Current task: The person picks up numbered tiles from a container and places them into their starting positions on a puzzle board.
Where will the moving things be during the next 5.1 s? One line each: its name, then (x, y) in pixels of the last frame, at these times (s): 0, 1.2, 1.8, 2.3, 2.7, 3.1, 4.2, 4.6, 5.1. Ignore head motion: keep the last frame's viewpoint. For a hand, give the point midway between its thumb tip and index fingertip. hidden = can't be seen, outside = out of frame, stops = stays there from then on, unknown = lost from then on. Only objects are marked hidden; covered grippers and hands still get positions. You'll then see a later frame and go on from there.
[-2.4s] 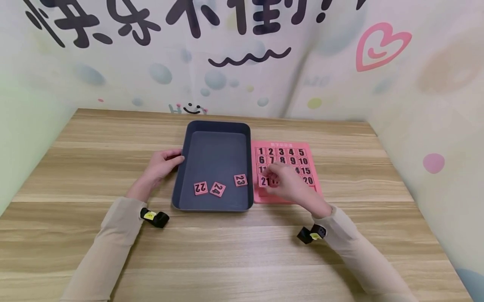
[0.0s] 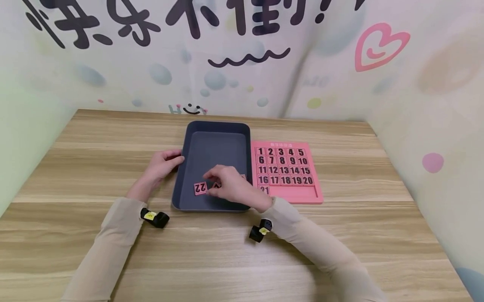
pink number 22 tile: (200, 189) (215, 178) (258, 167) (268, 176) (268, 178) (271, 177) (273, 181) (279, 189) (276, 191)
right hand: (204, 186) (213, 178) (254, 168) (265, 176) (265, 178) (269, 180) (272, 182) (280, 191) (276, 193)

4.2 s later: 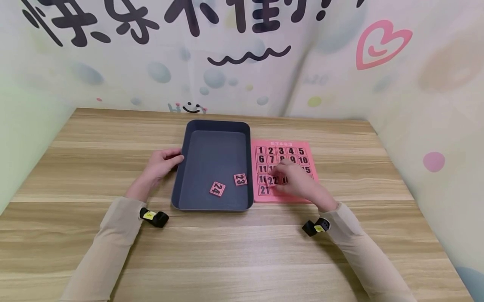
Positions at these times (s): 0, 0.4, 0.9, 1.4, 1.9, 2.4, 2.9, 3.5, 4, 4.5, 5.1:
pink number 22 tile: (273, 180) (279, 188) stops
pink number 23 tile: (240, 180) (240, 180) (240, 180) (240, 180) (240, 180) (240, 180) (238, 179) (232, 177) (231, 175) (237, 170) (280, 179)
right hand: (272, 182) (280, 190) (276, 192) (279, 191) (252, 172) (232, 176) (230, 179) (227, 171) (228, 175) (232, 170) (275, 180)

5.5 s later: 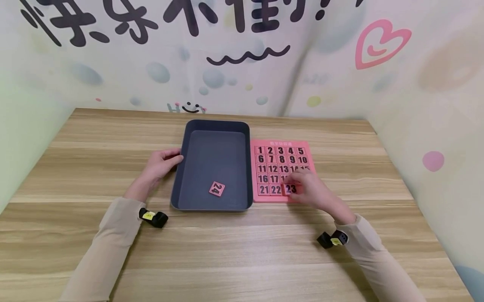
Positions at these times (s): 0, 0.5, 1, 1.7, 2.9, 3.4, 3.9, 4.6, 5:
pink number 24 tile: (217, 189) (217, 189) (217, 189) (217, 189) (236, 179) (268, 178) (286, 188) stops
right hand: (286, 190) (285, 191) (276, 185) (221, 186) (239, 181) (270, 181) (287, 191) stops

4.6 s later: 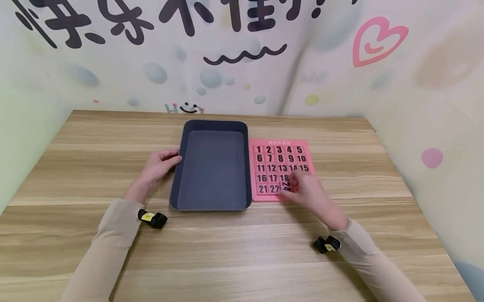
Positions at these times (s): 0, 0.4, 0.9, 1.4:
pink number 24 tile: (287, 186) (288, 186) (298, 188) (298, 189)
right hand: (283, 188) (285, 187) (296, 191) (296, 189)

